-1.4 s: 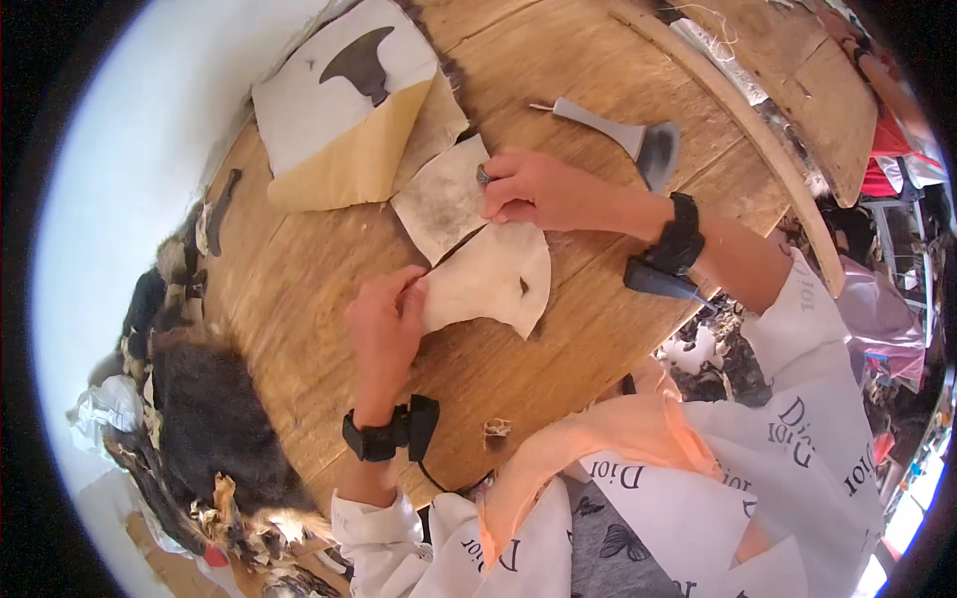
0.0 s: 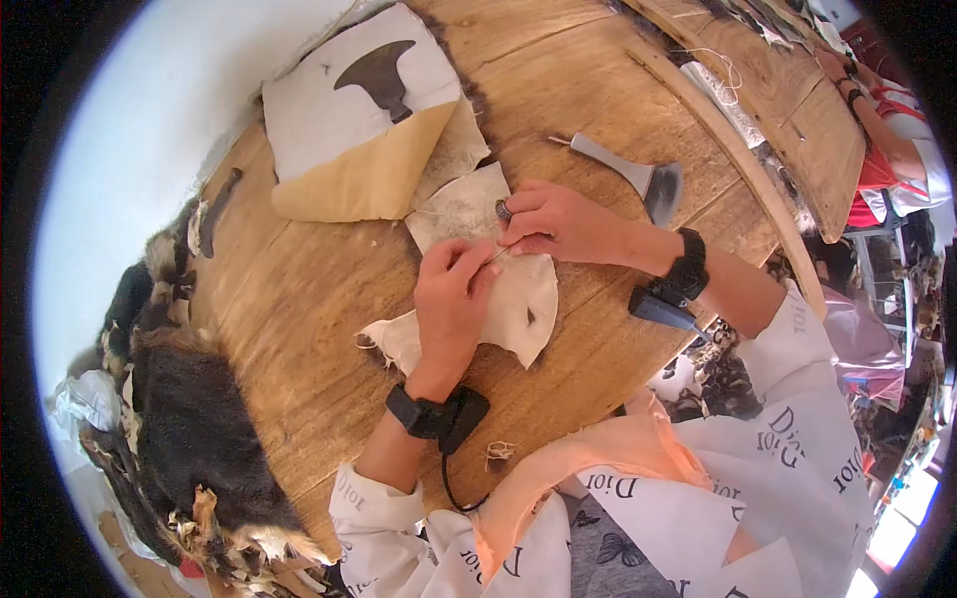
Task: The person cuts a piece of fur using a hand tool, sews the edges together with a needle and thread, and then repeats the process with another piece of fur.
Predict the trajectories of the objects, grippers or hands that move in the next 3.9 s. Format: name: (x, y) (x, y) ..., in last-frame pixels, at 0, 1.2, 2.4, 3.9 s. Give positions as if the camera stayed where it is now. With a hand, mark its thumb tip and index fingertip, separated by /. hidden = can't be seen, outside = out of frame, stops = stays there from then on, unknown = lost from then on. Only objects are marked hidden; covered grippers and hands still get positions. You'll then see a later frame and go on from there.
needle with white thread: (715, 70) (746, 60) (622, 180) (596, 180)
cream fur pelt piece with a small hole: (511, 299) (486, 294) (510, 292) (507, 305)
left hand: (490, 267)/(487, 248) (455, 267)/(456, 258) (483, 266)/(484, 249) (479, 265)/(477, 248)
right hand: (519, 256)/(519, 245) (719, 92)/(720, 92) (513, 226)/(513, 225) (509, 273)/(502, 266)

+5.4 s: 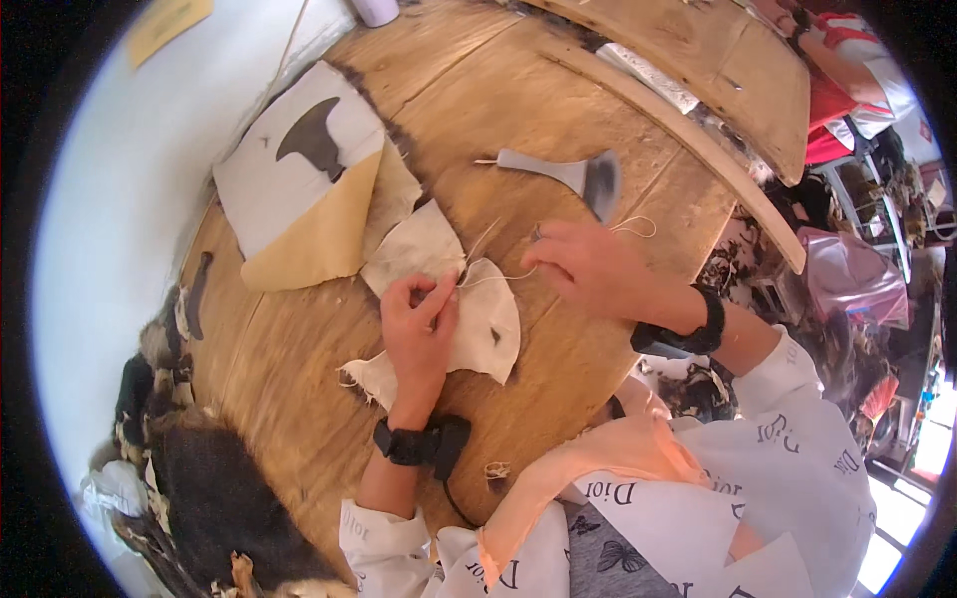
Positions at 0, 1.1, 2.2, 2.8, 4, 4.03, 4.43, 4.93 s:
needle with white thread: (516, 277) hidden (512, 343) (518, 299) (558, 273) (549, 277) (516, 237) (519, 235)
left hand: (449, 298)/(451, 277) (447, 300)/(448, 278) (438, 289)/(434, 285) (442, 287)/(440, 282) (387, 331)/(381, 318) (392, 337)/(388, 322) (425, 336)/(413, 312) (422, 328)/(413, 314)
right hand: (546, 274)/(541, 264) (521, 358)/(511, 353) (571, 360)/(566, 355) (545, 291)/(536, 289) (536, 248)/(537, 240) (509, 258)/(510, 249) (447, 313)/(432, 304) (447, 312)/(442, 301)

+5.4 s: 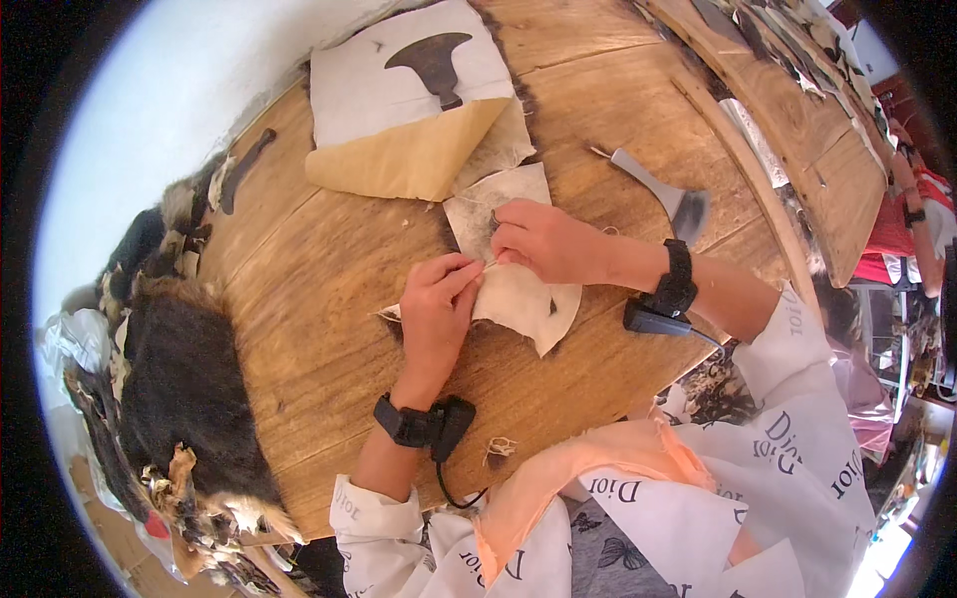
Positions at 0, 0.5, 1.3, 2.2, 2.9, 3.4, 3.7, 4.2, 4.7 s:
needle with white thread: (610, 230) hidden hidden (517, 269) (688, 291) (679, 286) (600, 289) (499, 279) (605, 316)
cream fur pelt piece with a small hole: (516, 300) (516, 297) (512, 310) (517, 298) (525, 286) (522, 286) (525, 283) (513, 306) (527, 291)
right hand: (507, 260)/(505, 250) (501, 251)/(499, 246) (499, 276)/(485, 245) (539, 270)/(542, 264) (887, 322)/(893, 311) (848, 282)/(855, 258) (552, 374)/(549, 378) (524, 304)/(525, 292) (655, 317)/(654, 310)

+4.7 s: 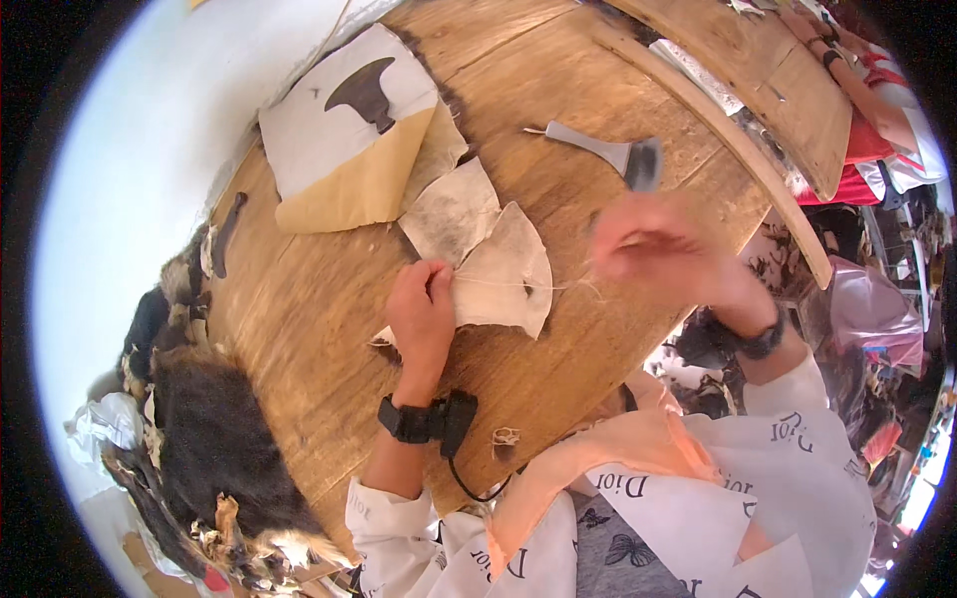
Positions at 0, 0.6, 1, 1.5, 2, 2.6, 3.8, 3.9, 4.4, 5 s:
needle with white thread: (550, 287) (466, 286) (501, 280) (670, 263) (433, 297) (675, 253) (753, 181) (752, 181) (731, 95) (743, 144)
cream fur pelt piece with a small hole: (498, 283) (490, 309) (495, 286) (500, 280) (480, 277) (495, 280) (516, 271) stops
left hand: (443, 269)/(441, 268) (472, 311)/(469, 291) (447, 274)/(445, 266) (446, 269)/(443, 269) (444, 296)/(430, 272) (433, 273)/(436, 271) (517, 278)/(476, 202) (519, 280)/(476, 203) (522, 289)/(468, 213) (533, 280)/(478, 204)
right hand: (603, 276)/(599, 269) (492, 299)/(485, 289) (530, 281)/(526, 272) (922, 270)/(916, 228) (494, 310)/(494, 307) (882, 248)/(888, 232) (743, 142)/(739, 136) (736, 138)/(732, 133) (720, 104)/(714, 104) (602, 147)/(608, 137)

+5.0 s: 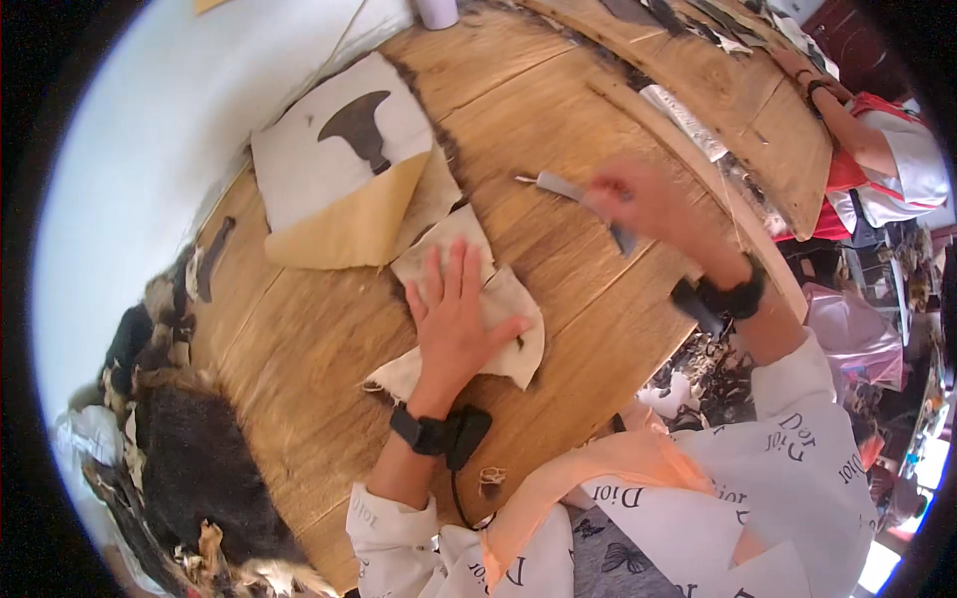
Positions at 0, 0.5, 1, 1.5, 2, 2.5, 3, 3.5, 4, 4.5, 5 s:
grey fan-bladed fur knife: (586, 197) (586, 197) (586, 197) (595, 205) (609, 207) (619, 208) (578, 224) (485, 322) (466, 320) (496, 348) (544, 379)
cream fur pelt piece with a small hole: (505, 317) (511, 311) (504, 318) (504, 318) (504, 318) (504, 318) (504, 318) (445, 350) (443, 359) (526, 303) (526, 303)
white paper pattern with tan underside: (344, 172) (344, 172) (344, 172) (342, 173) (399, 208) (409, 212) stops
small brown fur offcut: hidden hidden hidden hidden hidden hidden hidden hidden hidden (341, 362) (374, 378)
left hand: (523, 323)/(473, 247) (528, 322)/(476, 247) (449, 287)/(393, 238) (315, 249)/(321, 251) (464, 373)/(478, 360) (513, 305)/(480, 250) (493, 375)/(493, 345) (436, 339)/(427, 329) (428, 334)/(429, 332) (353, 376)/(348, 374) (543, 437)/(530, 405)
right hand: (596, 197)/(602, 186) (522, 256)/(531, 249) (569, 217)/(575, 203) (589, 217)/(591, 191) (589, 212)/(587, 191) (595, 208)/(595, 193) (581, 185)/(552, 198) (466, 320)/(455, 320) (454, 315)/(448, 314) (474, 355)/(463, 346) (504, 384)/(512, 370)

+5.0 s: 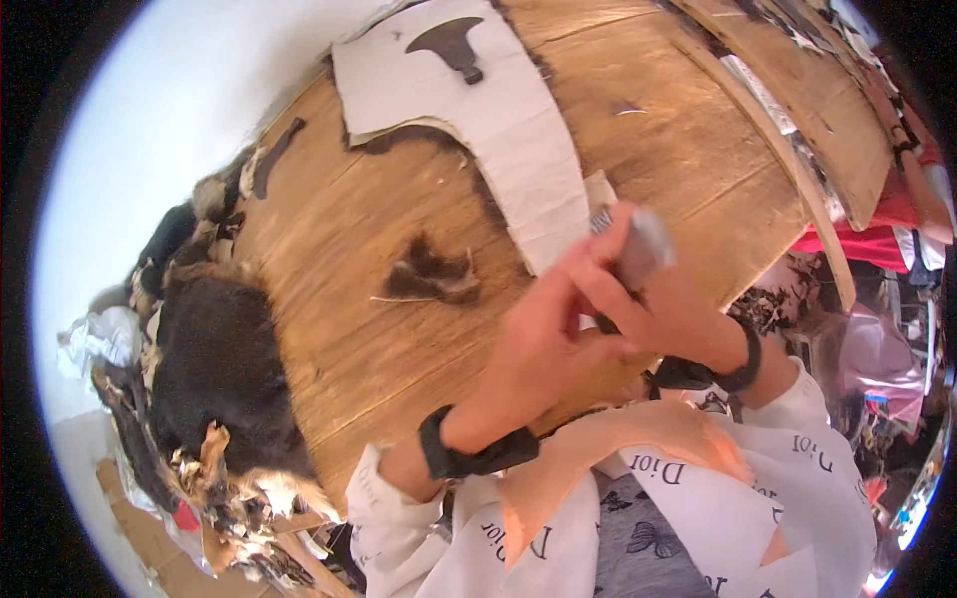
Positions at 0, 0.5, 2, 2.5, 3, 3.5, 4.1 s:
grey fan-bladed fur knife: (634, 262) (525, 211) (551, 234) (557, 265) (588, 344) (660, 324) (707, 150)
cream fur pelt piece with a small hole: (600, 191) (600, 191) (610, 236) hidden hidden hidden (570, 236)
narrow cream pelt trimming: hidden hidden (607, 235) (637, 281) hidden hidden hidden
left hand: (613, 343)/(606, 304) (550, 205)/(552, 207) (573, 224)/(572, 224) (584, 254)/(580, 254) (626, 326)/(620, 310) (598, 386)/(600, 336) (463, 244)/(464, 229)
right hand: (588, 269)/(596, 260) (628, 192)/(628, 187) (591, 187)/(595, 186) (637, 280)/(642, 278) (680, 324)/(684, 277) (634, 353)/(631, 330) (695, 135)/(665, 148)

